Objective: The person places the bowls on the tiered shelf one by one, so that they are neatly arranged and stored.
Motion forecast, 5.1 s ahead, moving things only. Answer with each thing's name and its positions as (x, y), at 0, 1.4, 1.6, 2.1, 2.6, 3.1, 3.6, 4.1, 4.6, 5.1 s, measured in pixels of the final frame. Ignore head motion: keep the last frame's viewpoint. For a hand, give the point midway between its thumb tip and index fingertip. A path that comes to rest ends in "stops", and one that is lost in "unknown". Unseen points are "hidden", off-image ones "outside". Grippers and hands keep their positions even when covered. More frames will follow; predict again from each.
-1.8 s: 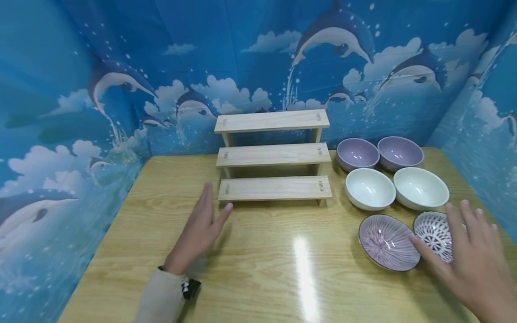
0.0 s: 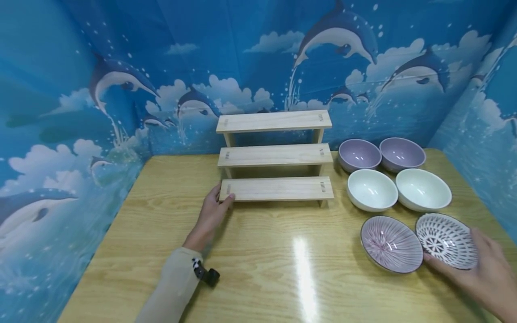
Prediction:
black-and-white patterned bowl: (448, 240) (464, 238) (466, 236) (443, 219) (397, 200) (357, 184) (320, 169) (287, 155) (260, 142) (250, 128)
right hand: (454, 240) (468, 240) (470, 238) (442, 222) (399, 202) (360, 185) (322, 168) (288, 154) (263, 141) (252, 130)

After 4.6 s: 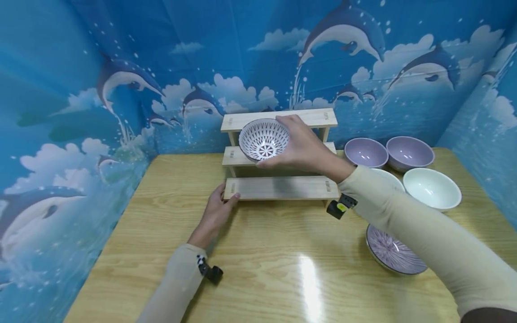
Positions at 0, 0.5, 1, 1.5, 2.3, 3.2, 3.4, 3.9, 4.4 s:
black-and-white patterned bowl: (264, 141) (254, 127) (251, 117) (249, 111) stops
right hand: (267, 140) (256, 129) (252, 118) (251, 108) (250, 102) (249, 106) (259, 102) (290, 105) (335, 129)

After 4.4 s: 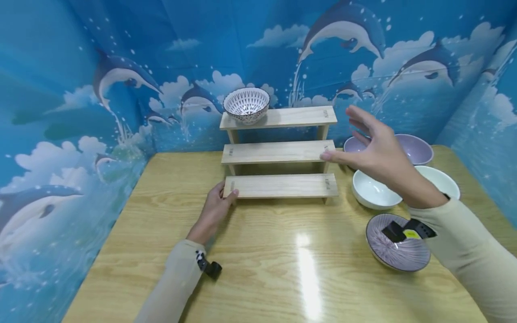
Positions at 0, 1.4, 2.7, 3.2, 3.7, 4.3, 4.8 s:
purple striped bowl: (398, 243) (398, 243) (402, 245) (402, 241) (395, 229) (378, 201) (361, 173)
right hand: (335, 128) (411, 224) (401, 241) (398, 239) (390, 225) (373, 197) (356, 169)

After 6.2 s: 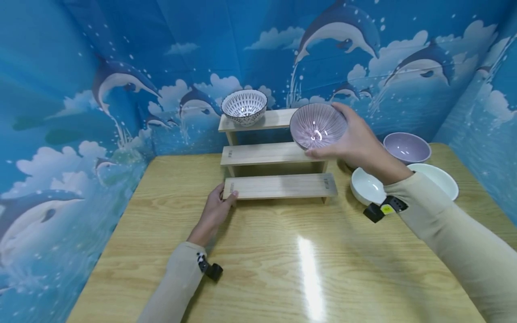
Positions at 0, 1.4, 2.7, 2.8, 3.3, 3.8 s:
purple striped bowl: (318, 127) (304, 109) (301, 101) stops
right hand: (318, 125) (305, 105) (304, 93) (304, 93) (307, 92) (330, 92)

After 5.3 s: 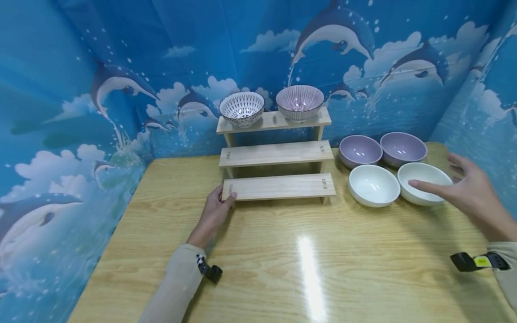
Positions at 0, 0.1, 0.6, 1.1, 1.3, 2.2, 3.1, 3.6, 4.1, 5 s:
pale green bowl: (425, 183) (425, 183) (425, 183) (426, 183) (425, 183) (438, 181) (398, 160) (348, 162) (310, 162) (261, 159)
right hand: (433, 165) (436, 168) (435, 181) (423, 186) (423, 186) (439, 182) (398, 160) (349, 161) (314, 162) (264, 159)

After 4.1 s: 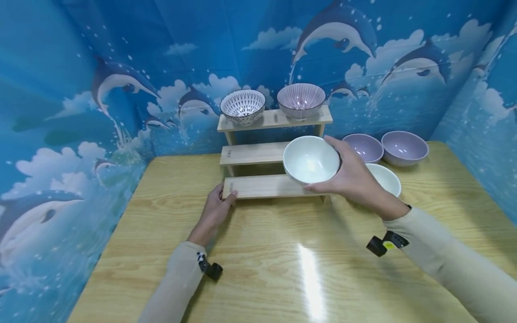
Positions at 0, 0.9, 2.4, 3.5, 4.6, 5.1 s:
pale green bowl: (311, 161) (262, 158) (245, 147) stops
right hand: (315, 160) (265, 158) (246, 146) (254, 144) (325, 148) (354, 158)

